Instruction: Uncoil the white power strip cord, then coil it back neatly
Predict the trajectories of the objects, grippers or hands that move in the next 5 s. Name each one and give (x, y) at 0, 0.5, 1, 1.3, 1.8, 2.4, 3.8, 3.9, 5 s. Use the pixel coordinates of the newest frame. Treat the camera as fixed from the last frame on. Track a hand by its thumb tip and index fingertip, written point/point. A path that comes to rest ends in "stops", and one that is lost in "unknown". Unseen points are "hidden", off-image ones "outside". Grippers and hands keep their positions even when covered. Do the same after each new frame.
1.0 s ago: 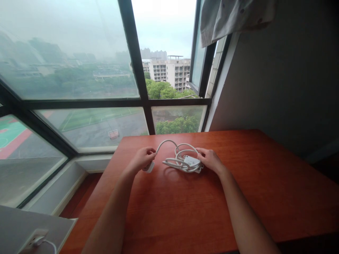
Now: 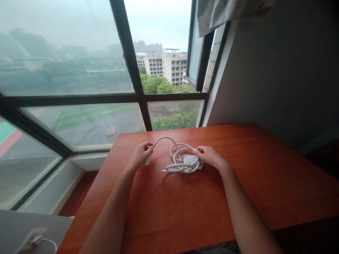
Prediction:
white power strip with cord: (190, 161) (190, 160) (189, 160) (187, 160) (186, 158) (188, 157) (185, 152) (185, 152) (182, 156)
left hand: (155, 147)/(155, 149) (154, 145)/(154, 140) (170, 156)/(171, 153) (174, 156)/(173, 152) (176, 155)/(171, 156) (177, 157)/(175, 152) (174, 158)/(174, 150) (173, 159)/(173, 150) (170, 156)/(170, 150)
right hand: (194, 151)/(194, 153) (194, 151)/(199, 159) (196, 156)/(196, 158) (197, 156)/(196, 154) (196, 152)/(191, 149) (191, 149)/(192, 152) (191, 146)/(187, 144) (190, 146)/(187, 145) (186, 159)/(182, 143)

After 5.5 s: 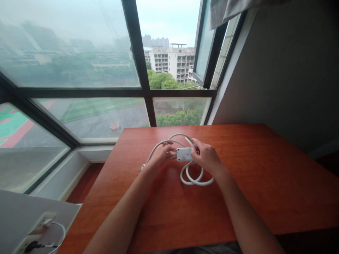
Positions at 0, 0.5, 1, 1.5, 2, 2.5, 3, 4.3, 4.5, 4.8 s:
white power strip with cord: (184, 154) (177, 161) (175, 153) (176, 154) (176, 137) (189, 125) (190, 132) (188, 147) (186, 149) (184, 151)
left hand: (175, 146)/(173, 144) (174, 143)/(175, 145) (171, 140)/(172, 138) (174, 142)/(174, 135) (175, 147)/(171, 140) (193, 158)/(191, 149) (182, 144)/(181, 147) (180, 142)/(178, 145) stops
right hand: (194, 150)/(190, 140) (193, 149)/(189, 139) (189, 157)/(184, 147) (183, 133)/(180, 127) (194, 122)/(194, 121) (214, 120)/(214, 119) (224, 128)/(221, 126) (212, 137)/(209, 132) (201, 145)/(197, 139) (195, 147)/(188, 143)

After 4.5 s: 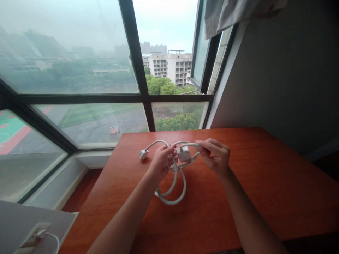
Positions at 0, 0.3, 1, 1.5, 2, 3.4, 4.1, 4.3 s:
white power strip with cord: (184, 154) (182, 156) (183, 153) (188, 162) (191, 159) (207, 151) (212, 154) (213, 154)
left hand: (176, 147)/(174, 147) (177, 147)/(175, 148) (169, 144)/(165, 150) (171, 148)/(168, 153) (170, 145)/(167, 152) (167, 141)/(167, 137) (179, 151)/(178, 149) (177, 152)/(176, 149)
right hand: (199, 149)/(195, 144) (193, 152)/(186, 148) (204, 140)/(196, 133) (186, 157)/(178, 152) (187, 154)/(182, 151) (207, 140)/(200, 141) (210, 151)/(202, 143) (211, 152)/(203, 143)

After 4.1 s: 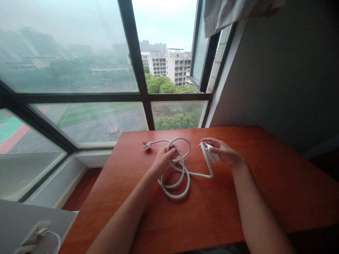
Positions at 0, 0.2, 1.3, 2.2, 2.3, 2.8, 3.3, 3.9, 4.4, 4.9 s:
white power strip with cord: (211, 152) (212, 153) (213, 148) (215, 149) (216, 149) (211, 147) (213, 147) (215, 146) stops
left hand: (178, 149)/(178, 148) (177, 150)/(176, 148) (171, 151)/(170, 148) (170, 152)/(170, 149) (170, 152)/(170, 149) (167, 151)/(166, 150) (163, 148)/(161, 142) (179, 167)/(181, 167) (176, 162)/(174, 165) (180, 177)/(179, 178)
right hand: (209, 150)/(201, 142) (210, 150)/(202, 142) (206, 144)/(208, 142) (175, 145)/(172, 146) (178, 145)/(176, 146) (199, 146)/(197, 143) (209, 143)/(206, 139) (219, 139)/(216, 136) stops

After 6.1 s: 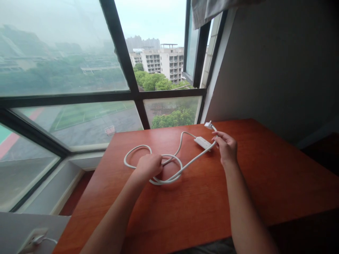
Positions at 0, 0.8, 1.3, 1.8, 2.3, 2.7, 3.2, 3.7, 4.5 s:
white power strip with cord: (203, 143) (201, 144) (194, 138) (179, 130) (184, 130) (181, 133) (173, 140) stops
left hand: (159, 165)/(159, 167) (161, 166)/(160, 166) (164, 164)/(167, 165) (165, 166)/(169, 165) (165, 166)/(170, 166) (165, 166)/(169, 165) (167, 165)/(168, 166) (167, 163)/(165, 166) (163, 159)/(163, 162)
right hand: (215, 138)/(212, 133) (210, 144)/(211, 144) (195, 142)/(194, 138) (181, 132)/(176, 128) (189, 129)/(188, 128) (190, 132)/(185, 132) (179, 142)/(177, 135) (172, 164)/(171, 165) (178, 145)/(175, 136)

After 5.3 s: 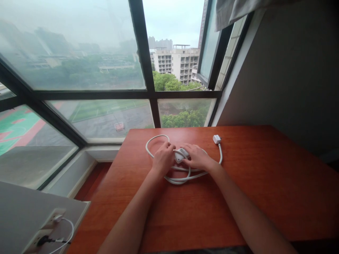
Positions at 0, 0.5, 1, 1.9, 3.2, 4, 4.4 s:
white power strip with cord: (181, 155) (183, 159) (184, 154) (167, 146) (134, 137) (164, 170) (164, 168)
left hand: (174, 151)/(174, 152) (183, 169)/(179, 156) (183, 159)/(179, 153) (168, 149)/(164, 139) (130, 136)/(134, 136) (159, 176)/(168, 164) (157, 172)/(167, 162)
right hand: (183, 160)/(179, 148) (189, 151)/(181, 145) (194, 156)/(194, 154) (200, 154)/(197, 154) (203, 157)/(200, 155) (219, 149)/(222, 146) (219, 143)/(218, 144)

